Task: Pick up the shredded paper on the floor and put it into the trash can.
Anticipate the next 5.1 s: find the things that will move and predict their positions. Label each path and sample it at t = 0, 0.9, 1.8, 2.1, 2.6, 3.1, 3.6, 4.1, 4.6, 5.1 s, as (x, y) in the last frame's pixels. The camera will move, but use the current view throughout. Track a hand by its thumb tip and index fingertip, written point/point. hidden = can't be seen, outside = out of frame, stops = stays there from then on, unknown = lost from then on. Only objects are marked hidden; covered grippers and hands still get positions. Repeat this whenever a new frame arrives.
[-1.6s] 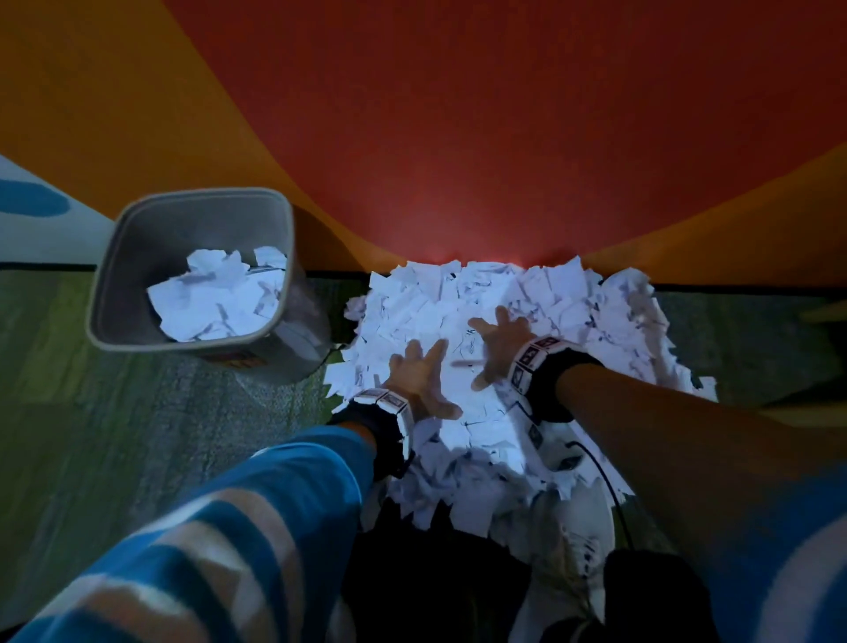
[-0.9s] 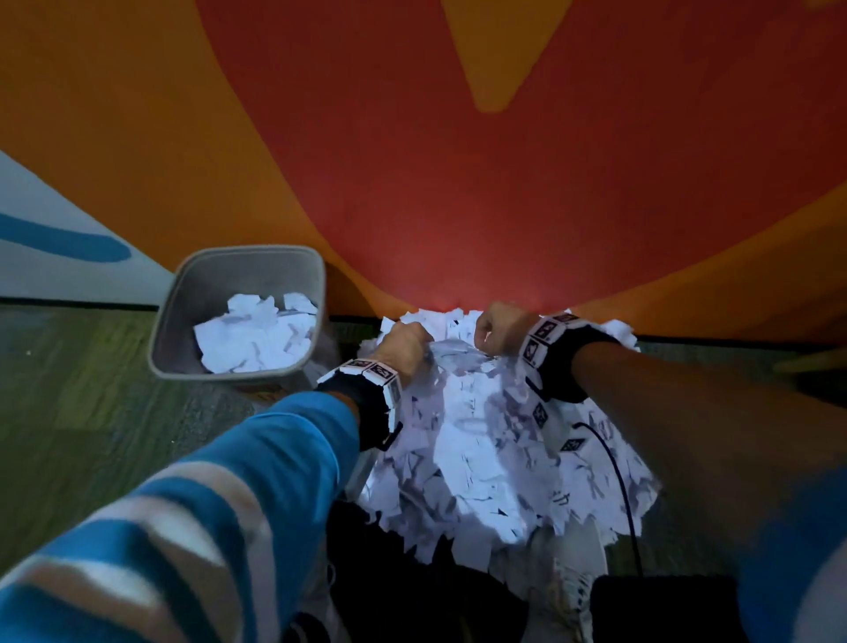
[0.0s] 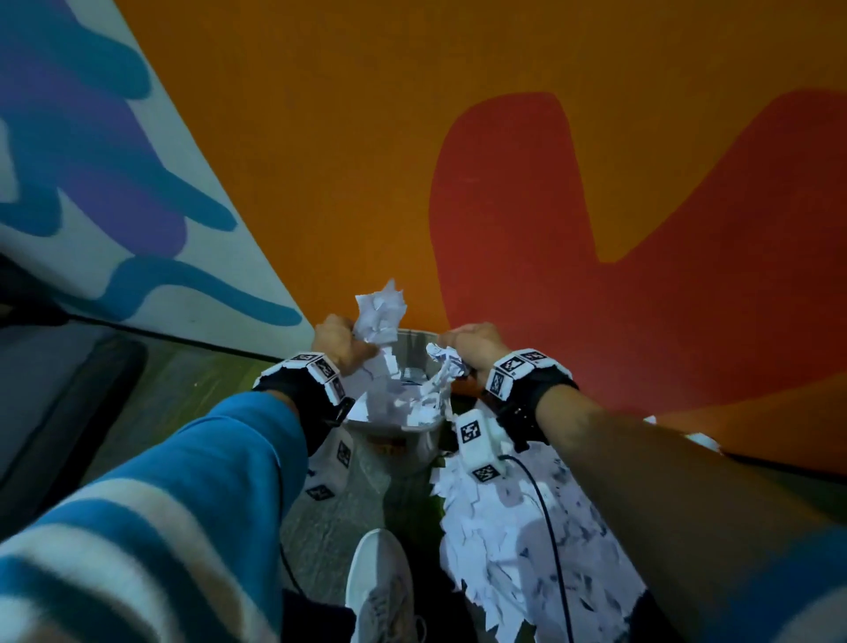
clump of white paper scraps: hidden hidden (515, 449) (513, 456) (522, 417) (430, 338) (381, 359) hidden hidden hidden
clump of white paper scraps: hidden hidden (561, 461) (559, 464) (581, 424) (493, 374) (409, 379) hidden hidden hidden
left hand: (374, 348)/(356, 350) (455, 373)/(451, 365) (543, 495)/(532, 436) (521, 475)/(522, 450) (517, 417)/(512, 401) (424, 349)/(417, 329) (374, 355)/(365, 337) (413, 355)/(405, 355) (545, 462)/(535, 457) (550, 563)/(546, 487)
right hand: (436, 346)/(440, 347) (480, 367)/(477, 369) (549, 501)/(552, 438) (558, 475)/(557, 454) (584, 438)/(578, 421) (475, 362)/(485, 351) (399, 343)/(408, 323) (468, 367)/(470, 345) (590, 468)/(593, 456) (567, 559)/(561, 487)

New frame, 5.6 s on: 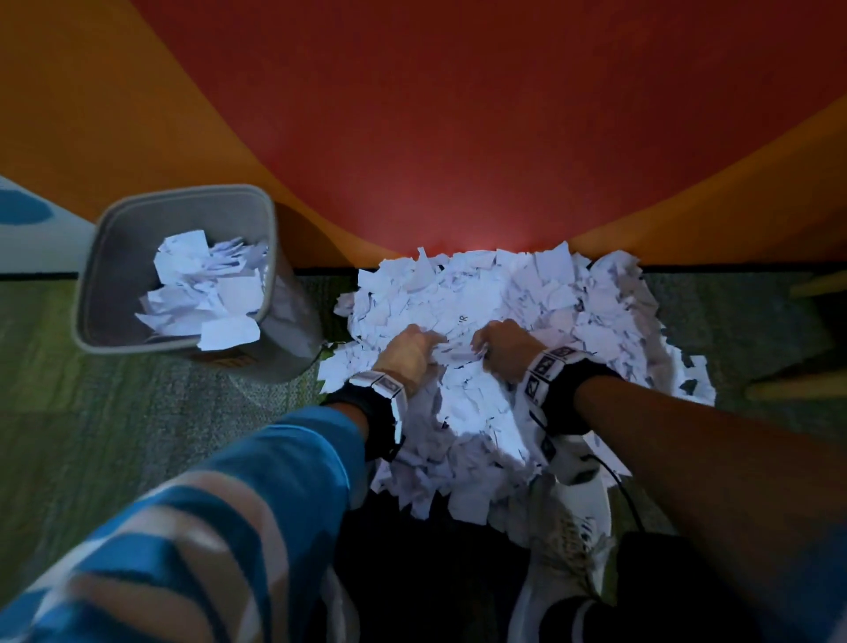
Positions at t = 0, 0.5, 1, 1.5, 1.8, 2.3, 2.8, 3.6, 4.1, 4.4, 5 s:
clump of white paper scraps: (434, 355) (380, 256) (109, 179) (143, 252) hidden hidden hidden hidden hidden hidden hidden
clump of white paper scraps: (474, 355) (465, 275) (265, 236) (188, 249) hidden hidden hidden hidden hidden hidden hidden
clump of white paper scraps: hidden hidden hidden hidden hidden hidden hidden (439, 310) (398, 255) (261, 195) (130, 282)
clump of white paper scraps: hidden hidden hidden hidden hidden hidden hidden (489, 313) (492, 232) (378, 179) (169, 269)
left hand: (436, 365)/(442, 339) (391, 262)/(347, 263) (139, 178)/(92, 204) (134, 223)/(121, 236) (141, 222)/(144, 230) (322, 191)/(309, 202) (462, 262)/(455, 266) (447, 328)/(448, 306) (388, 248)/(378, 232) (237, 188)/(213, 174) (123, 291)/(126, 261)
right hand: (492, 363)/(475, 355) (480, 269)/(479, 255) (264, 225)/(276, 212) (171, 247)/(194, 217) (185, 247)/(194, 235) (338, 218)/(347, 194) (491, 263)/(498, 252) (493, 321)/(485, 317) (530, 252)/(543, 219) (424, 202)/(437, 163) (172, 277)/(182, 252)

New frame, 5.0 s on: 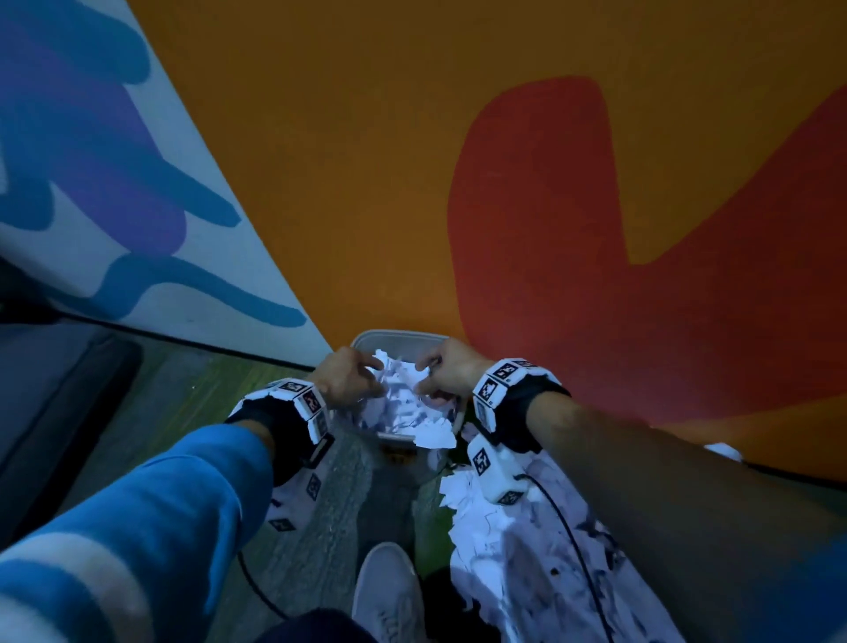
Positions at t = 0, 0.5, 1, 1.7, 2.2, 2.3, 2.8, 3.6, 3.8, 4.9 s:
clump of white paper scraps: hidden hidden hidden hidden (545, 467) (548, 469) (572, 402) (393, 338) (381, 358) hidden
clump of white paper scraps: hidden hidden hidden hidden (606, 460) (608, 458) (630, 404) (463, 348) (421, 351) (408, 388)
left hand: (381, 391)/(379, 371) (400, 411)/(400, 397) (410, 366)/(411, 358) (575, 472)/(562, 431) (563, 501)/(565, 456) (552, 482)/(560, 464) (562, 404)/(556, 392) (387, 349)/(378, 351) (386, 369)/(378, 360) (397, 425)/(399, 408)
right hand: (418, 390)/(422, 375) (429, 449)/(437, 435) (444, 388)/(452, 380) (599, 467)/(603, 434) (598, 482)/(595, 452) (607, 466)/(602, 454) (632, 419)/(647, 407) (446, 346)/(467, 336) (407, 351)/(423, 348) (427, 429)/(432, 407)

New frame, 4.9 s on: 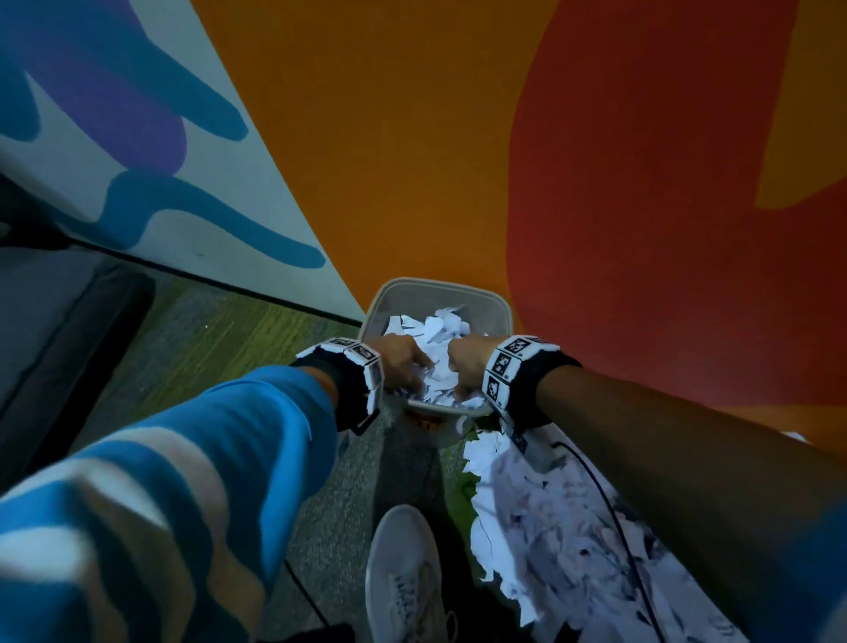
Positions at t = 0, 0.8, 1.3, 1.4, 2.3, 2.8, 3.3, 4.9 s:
clump of white paper scraps: hidden hidden hidden (559, 407) (593, 360) (434, 276) (406, 346) hidden
clump of white paper scraps: hidden hidden hidden (660, 442) (729, 396) (516, 293) (460, 356) hidden
left hand: (424, 388)/(427, 369) (599, 375)/(596, 379) (594, 441)/(568, 378) (600, 453)/(565, 384) (588, 363)/(604, 372) (438, 279)/(438, 277) (435, 312)/(425, 289) (592, 433)/(565, 418)
right hand: (458, 395)/(466, 372) (644, 398)/(641, 380) (657, 458)/(669, 411) (640, 466)/(658, 413) (726, 396)/(762, 395) (508, 279)/(517, 276) (475, 309)/(480, 310) (619, 433)/(610, 418)

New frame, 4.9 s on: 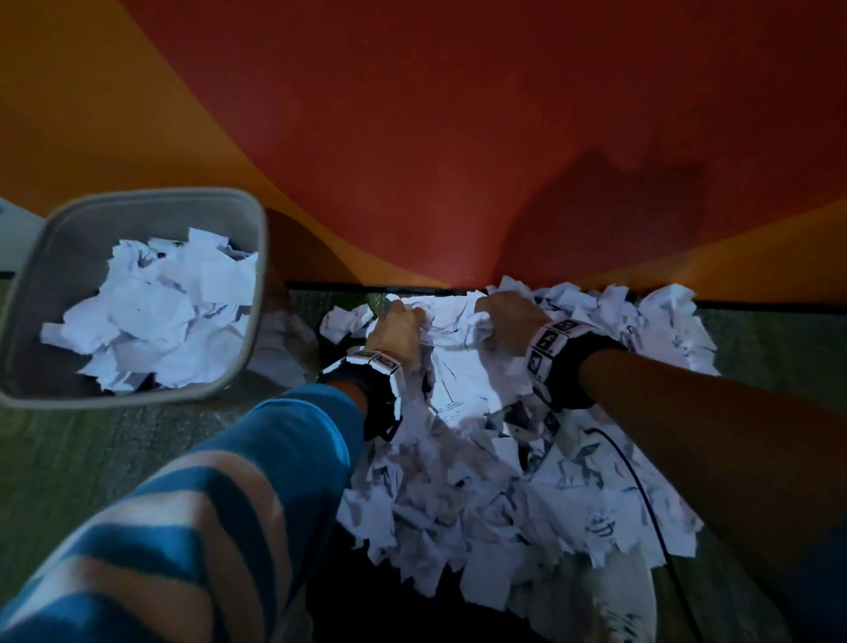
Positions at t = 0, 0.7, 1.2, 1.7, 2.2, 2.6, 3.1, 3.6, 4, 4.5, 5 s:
clump of white paper scraps: (423, 321) (335, 177) (51, 216) (63, 279) hidden hidden hidden hidden hidden hidden hidden
clump of white paper scraps: (474, 325) (465, 240) (167, 253) (140, 307) hidden hidden hidden hidden hidden hidden hidden
clump of white paper scraps: hidden hidden hidden hidden hidden hidden (538, 324) (535, 335) (508, 279) (155, 194) (43, 283)
clump of white paper scraps: hidden hidden hidden hidden hidden hidden (619, 334) (597, 328) (607, 284) (397, 185) (118, 251)
left hand: (455, 345)/(428, 333) (311, 201)/(289, 189) (28, 274)/(5, 254) (40, 321)/(40, 269) (123, 225)/(131, 192) (465, 299)/(444, 279) (589, 375)/(561, 294) (535, 350)/(540, 341) (509, 289)/(516, 294) (157, 209)/(154, 213) (25, 289)/(39, 296)
right hand: (490, 334)/(480, 319) (467, 238)/(475, 187) (167, 229)/(190, 175) (128, 319)/(130, 225) (220, 252)/(218, 187) (552, 315)/(545, 280) (602, 361)/(628, 296) (594, 345)/(590, 305) (610, 288)/(621, 232) (377, 175)/(399, 68) (95, 237)/(144, 159)

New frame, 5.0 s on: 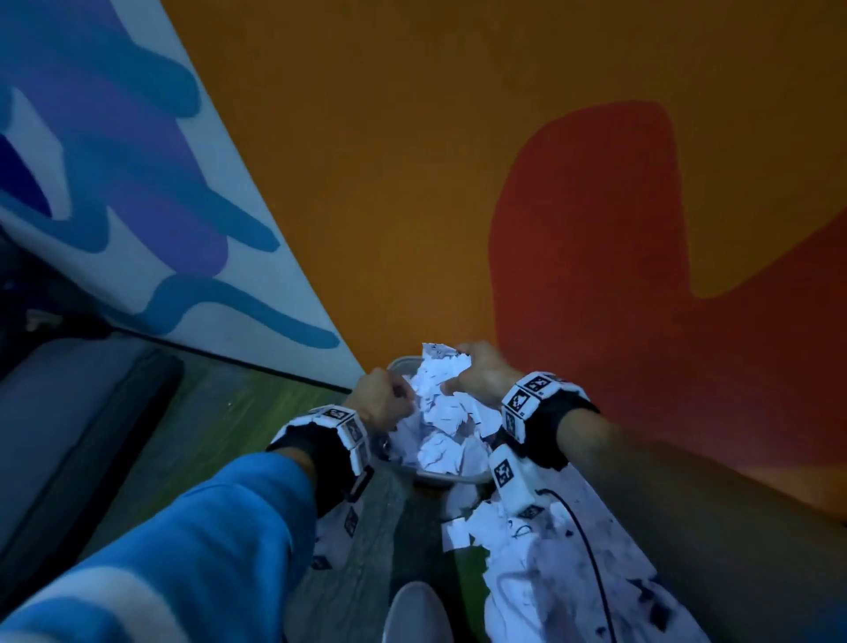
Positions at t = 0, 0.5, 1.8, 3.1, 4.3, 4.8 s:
clump of white paper scraps: (447, 394) (433, 410) hidden hidden hidden hidden
clump of white paper scraps: hidden hidden hidden (600, 504) (444, 368) (401, 396)
clump of white paper scraps: hidden hidden hidden (674, 524) (543, 407) (433, 423)
left hand: (405, 404)/(407, 408) (397, 397)/(400, 389) (548, 426)/(545, 416) (618, 531)/(615, 499) (447, 379)/(442, 382) (399, 401)/(408, 390)
right hand: (448, 387)/(464, 351) (419, 390)/(439, 358) (580, 450)/(568, 421) (674, 539)/(662, 496) (524, 387)/(523, 377) (416, 399)/(423, 376)

